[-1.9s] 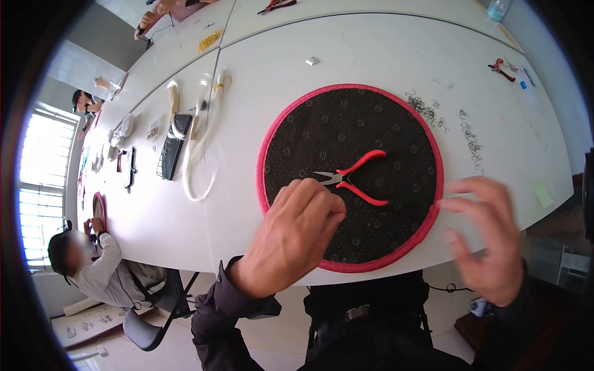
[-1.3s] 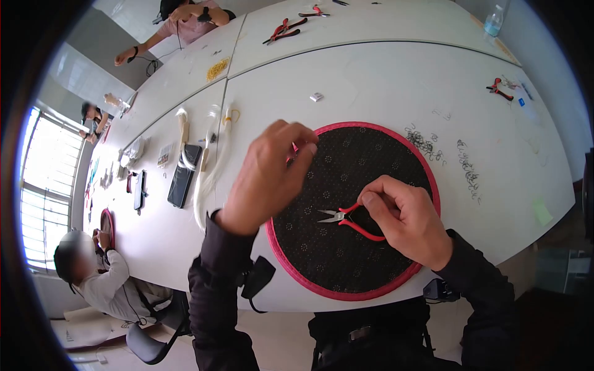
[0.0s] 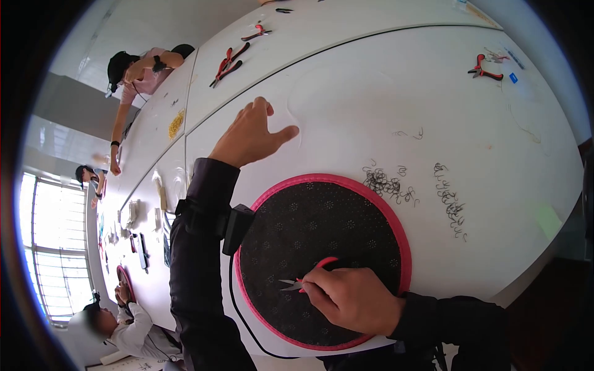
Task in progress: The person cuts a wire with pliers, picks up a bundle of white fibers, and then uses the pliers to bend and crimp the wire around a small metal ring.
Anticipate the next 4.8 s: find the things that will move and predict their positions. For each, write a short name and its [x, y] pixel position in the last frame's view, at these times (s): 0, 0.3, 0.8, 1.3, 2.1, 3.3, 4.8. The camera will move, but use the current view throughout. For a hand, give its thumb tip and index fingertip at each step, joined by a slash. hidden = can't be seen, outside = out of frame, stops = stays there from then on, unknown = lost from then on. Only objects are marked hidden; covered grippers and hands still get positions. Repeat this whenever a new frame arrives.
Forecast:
thin clear line: [286, 104] [286, 104] [241, 145] [224, 135] [197, 119] hidden hidden
left hand: [295, 127]/[268, 115] [261, 134]/[248, 121] [249, 147]/[247, 141] [235, 137]/[237, 137] [207, 120]/[204, 123] [223, 180]/[221, 175] [314, 288]/[314, 265]
right hand: [308, 291]/[311, 284] [307, 291]/[312, 286] [306, 292]/[310, 287] [307, 292]/[312, 287] [308, 291]/[314, 288] [309, 280]/[315, 279] [392, 186]/[397, 186]

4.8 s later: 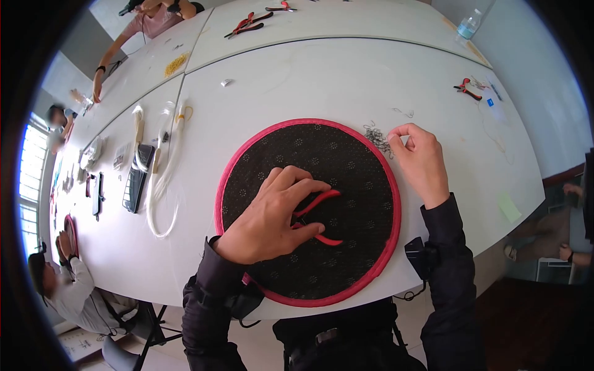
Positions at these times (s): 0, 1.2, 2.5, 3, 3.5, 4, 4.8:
red-handled needle-nose pliers: [308, 213] [298, 162] stops
left hand: [317, 217]/[324, 189] [309, 189]/[311, 176] [296, 178]/[297, 153] [307, 193]/[305, 186] [301, 180]/[305, 181] [310, 185]/[310, 184] [299, 174]/[306, 177]
right hand: [394, 137]/[396, 141] [325, 172]/[318, 184] [325, 163]/[327, 171] [318, 177]/[320, 177] [316, 181]/[320, 178] [316, 180]/[320, 181] [310, 180]/[309, 205]

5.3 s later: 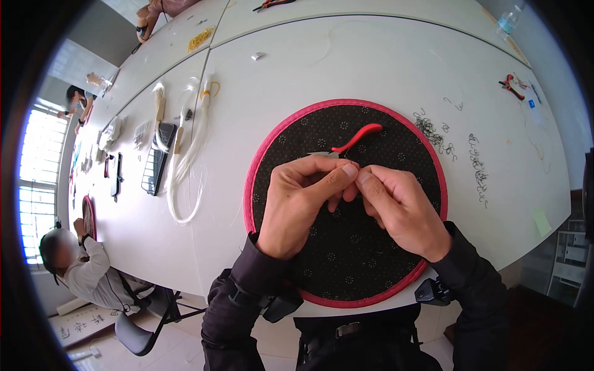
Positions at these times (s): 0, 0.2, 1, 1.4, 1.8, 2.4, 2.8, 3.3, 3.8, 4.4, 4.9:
thin clear line: hidden hidden hidden hidden hidden [358, 155] [361, 196] [351, 195] [343, 195] [337, 185] [346, 176]
left hand: [348, 168]/[355, 170] [346, 163]/[350, 167] [366, 184]/[370, 167] [360, 176]/[362, 179] [357, 177]/[360, 179] [346, 168]/[349, 169] [314, 170]/[321, 184] [307, 192]/[315, 196] [323, 186]/[332, 193] [301, 161]/[311, 167] [309, 165]/[319, 167]
right hand: [360, 175]/[353, 199] [360, 182]/[358, 183] [376, 166]/[375, 161] [370, 168]/[370, 166] [370, 166]/[372, 166] [382, 173]/[381, 194] [463, 175]/[430, 178] [483, 200]/[465, 220] [356, 210]/[363, 227] [367, 206]/[368, 210] [371, 198]/[372, 195]

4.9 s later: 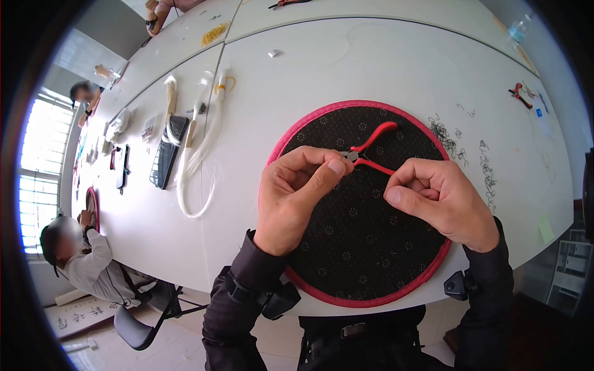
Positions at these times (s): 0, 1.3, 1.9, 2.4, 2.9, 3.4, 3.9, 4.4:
thin clear line: [368, 176] [380, 179] [377, 187] [378, 191] [379, 192] [378, 192] stops
left hand: [333, 164]/[342, 165] [357, 190]/[358, 183] [359, 195]/[359, 189] [362, 197]/[361, 190] [361, 200]/[362, 192] stops
right hand: [391, 199]/[390, 196] [401, 173]/[403, 172] [393, 186]/[398, 184] [392, 192]/[400, 190] [392, 187]/[399, 187] [391, 189]/[399, 190] [389, 190]/[394, 189] [384, 190]/[388, 190]

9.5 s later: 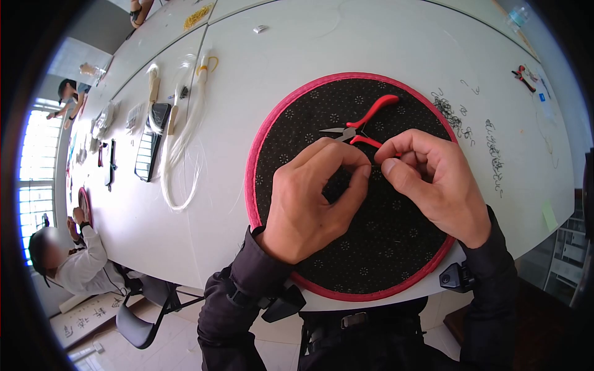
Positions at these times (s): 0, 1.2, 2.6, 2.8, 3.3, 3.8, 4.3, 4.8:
left hand: [358, 173]/[359, 166] [363, 179]/[367, 165] [355, 163]/[352, 159] [355, 164]/[353, 161] [360, 168]/[358, 162] [364, 171]/[361, 166] [356, 159]/[353, 152] [363, 172]/[362, 164]
right hand: [386, 163]/[386, 165] [382, 169]/[382, 175] [396, 165]/[397, 158] [396, 156]/[399, 156] [392, 156]/[392, 155] [391, 157]/[392, 162] [381, 174]/[385, 173] [388, 164]/[389, 159]

